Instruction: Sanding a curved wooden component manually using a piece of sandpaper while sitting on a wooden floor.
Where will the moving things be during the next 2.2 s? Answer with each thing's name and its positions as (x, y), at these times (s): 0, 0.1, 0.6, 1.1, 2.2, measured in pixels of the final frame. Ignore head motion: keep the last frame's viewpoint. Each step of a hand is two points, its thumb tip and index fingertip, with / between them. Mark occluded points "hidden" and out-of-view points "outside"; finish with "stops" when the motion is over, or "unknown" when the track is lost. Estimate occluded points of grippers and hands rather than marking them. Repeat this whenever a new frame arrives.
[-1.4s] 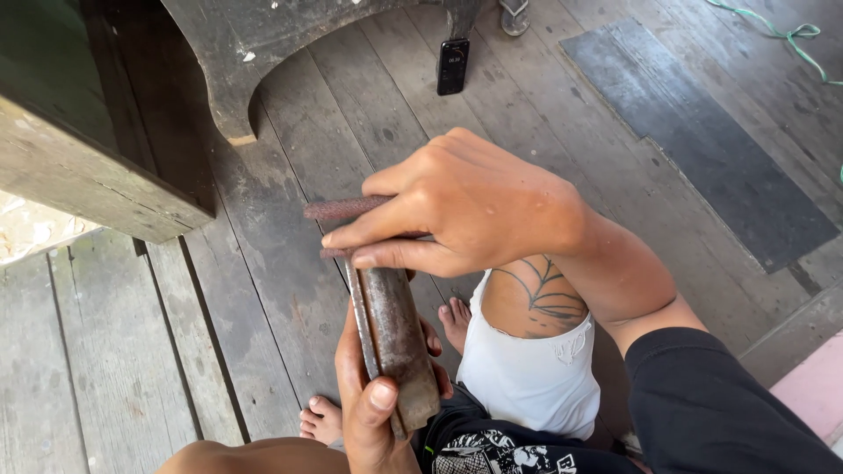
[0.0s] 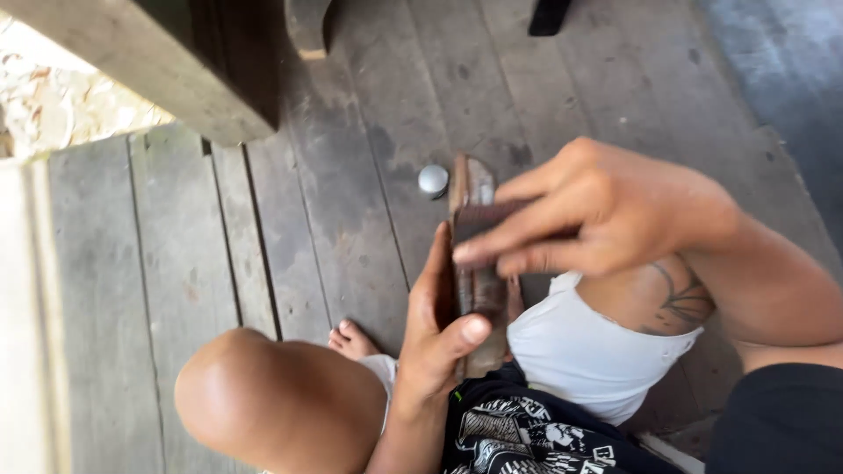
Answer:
curved brown component: (478, 274) (484, 264) (487, 265) (486, 257) (487, 265)
folded reddish-brown sandpaper: (487, 220) (490, 139) (513, 207) (496, 127) (519, 112)
left hand: (480, 326)/(455, 224) (487, 324)/(460, 223) (498, 330)/(473, 218) (494, 324)/(467, 219) (491, 331)/(461, 226)
right hand: (514, 272)/(474, 261) (501, 188)/(470, 173) (539, 266)/(501, 250) (517, 176)/(481, 161) (519, 156)/(494, 138)

